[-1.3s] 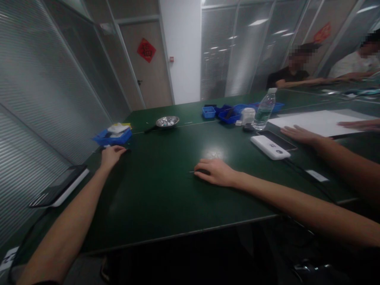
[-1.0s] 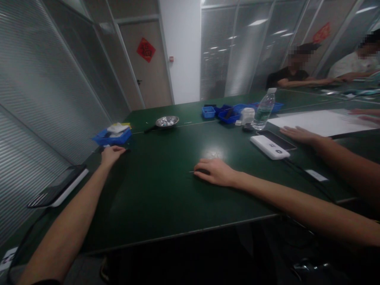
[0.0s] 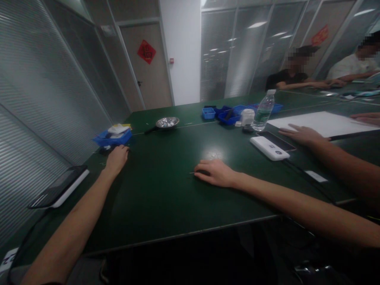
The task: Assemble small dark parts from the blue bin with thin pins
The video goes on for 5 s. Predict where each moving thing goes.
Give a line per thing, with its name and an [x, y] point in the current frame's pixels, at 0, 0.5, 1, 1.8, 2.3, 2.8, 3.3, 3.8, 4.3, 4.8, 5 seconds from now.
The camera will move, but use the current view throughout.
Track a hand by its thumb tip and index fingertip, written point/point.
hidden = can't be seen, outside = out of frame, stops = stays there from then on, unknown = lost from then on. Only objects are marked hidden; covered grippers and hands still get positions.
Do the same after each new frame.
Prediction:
thin metal-tipped screwdriver: [198, 173] [198, 173] [198, 171] [197, 171] [195, 169] [200, 165] stops
small black plastic housing: [128, 150] [129, 151] [186, 170] [187, 171] [187, 171] [187, 172] [186, 170] [172, 160] [126, 151] [127, 154] [129, 154]
left hand: [126, 159]/[127, 156] [126, 158]/[129, 156] [182, 176]/[187, 174] [184, 181]/[191, 173] [185, 182]/[191, 167] [185, 181]/[190, 171] [166, 167]/[170, 165] [168, 168]/[171, 165] [119, 158]/[122, 153] [121, 160]/[122, 160] [122, 159]/[122, 160]
right hand: [195, 182]/[193, 179] [195, 181]/[194, 179] [195, 180]/[193, 177] [195, 180]/[192, 177] [192, 176]/[191, 173] [196, 172]/[195, 171] stops

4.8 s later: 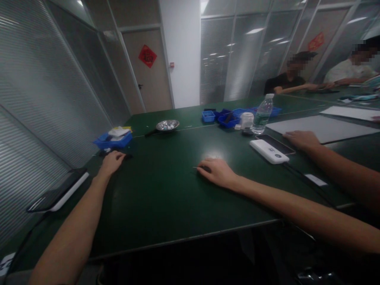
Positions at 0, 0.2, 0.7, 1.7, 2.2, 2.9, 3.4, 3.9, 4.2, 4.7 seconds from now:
left hand: [121, 162]/[122, 163] [122, 162]/[122, 163] [117, 159]/[118, 159] [129, 161]/[130, 161] [125, 158]/[126, 157] [121, 158]/[119, 156] [127, 161]/[125, 160] stops

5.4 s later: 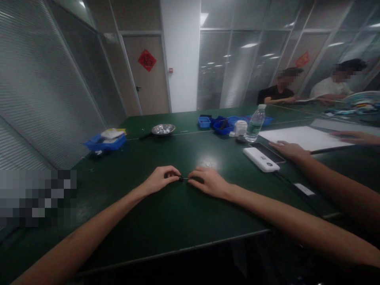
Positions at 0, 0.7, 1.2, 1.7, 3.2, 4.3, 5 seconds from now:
small black plastic housing: [179, 178] [183, 181] [180, 182] [180, 181] [153, 161] [124, 159] [126, 158]
left hand: [177, 185]/[178, 183] [179, 189]/[184, 175] [180, 190]/[185, 179] [179, 192]/[185, 179] [147, 170]/[152, 164] [113, 164]/[111, 163] [120, 164]/[120, 162]

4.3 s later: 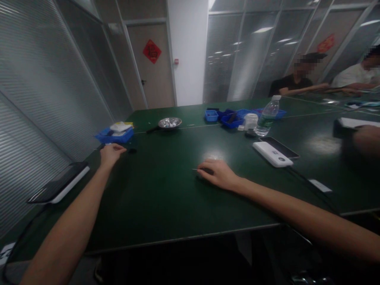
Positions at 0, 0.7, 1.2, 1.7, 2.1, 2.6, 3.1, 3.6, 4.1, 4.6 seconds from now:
small black plastic housing: [132, 151] [134, 151] [134, 151] [135, 150] [137, 148] [137, 148] [136, 149] [189, 171] [190, 173] [192, 173]
left hand: [122, 156]/[120, 155] [129, 156]/[128, 155] [128, 157]/[129, 154] [130, 156]/[132, 155] [134, 158]/[134, 155] [134, 156]/[134, 155] [134, 157]/[136, 155] [184, 178]/[186, 177] [185, 180]/[189, 175] [187, 182]/[190, 173]

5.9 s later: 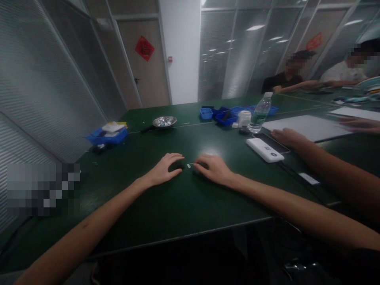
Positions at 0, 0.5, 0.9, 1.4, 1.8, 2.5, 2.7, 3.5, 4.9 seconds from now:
small black plastic housing: [179, 164] [157, 159] [141, 155] [125, 151] [124, 150] [123, 149] [125, 149] [126, 151] [152, 151]
left hand: [178, 176]/[184, 165] [166, 172]/[178, 169] [125, 159]/[132, 155] [115, 154]/[120, 143] [129, 156]/[132, 155] [120, 153]/[119, 151] [122, 155]/[121, 153] [122, 155]/[122, 154] [148, 159]/[151, 157]
right hand: [193, 172]/[193, 171] [194, 171]/[194, 171] [195, 171]/[194, 171] [195, 171]/[195, 168] [202, 171]/[195, 168] [200, 173]/[195, 171] [200, 173]/[195, 172] [200, 173]/[196, 172] [196, 177]/[193, 171]

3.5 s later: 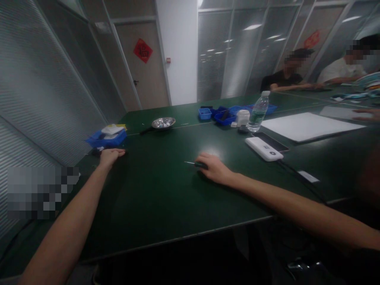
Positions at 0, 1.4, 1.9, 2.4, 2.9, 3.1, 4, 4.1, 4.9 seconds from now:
thin metal-tipped screwdriver: [196, 164] [195, 167] [196, 168] [195, 169] [194, 169] [194, 170] [193, 172] [193, 172] [196, 167]
small black plastic housing: [125, 153] [151, 153] [184, 169] [184, 170] [187, 172] [187, 172] [185, 173] [185, 173] [155, 155]
tiny green circuit board: hidden hidden hidden hidden [188, 168] [188, 168] [182, 170] [182, 171] [170, 174]
left hand: [121, 157]/[121, 156] [147, 160]/[150, 159] [179, 177]/[183, 169] [179, 177]/[183, 169] [183, 179]/[187, 171] [184, 181]/[188, 170] [181, 181]/[188, 171] [182, 182]/[189, 171] [150, 164]/[153, 158]
right hand: [199, 174]/[195, 173] [195, 177]/[192, 172] [194, 177]/[192, 173] [193, 178]/[190, 173] [191, 179]/[188, 175] [191, 180]/[188, 175] [192, 181]/[189, 177] [191, 181]/[188, 177] [192, 176]/[190, 171]

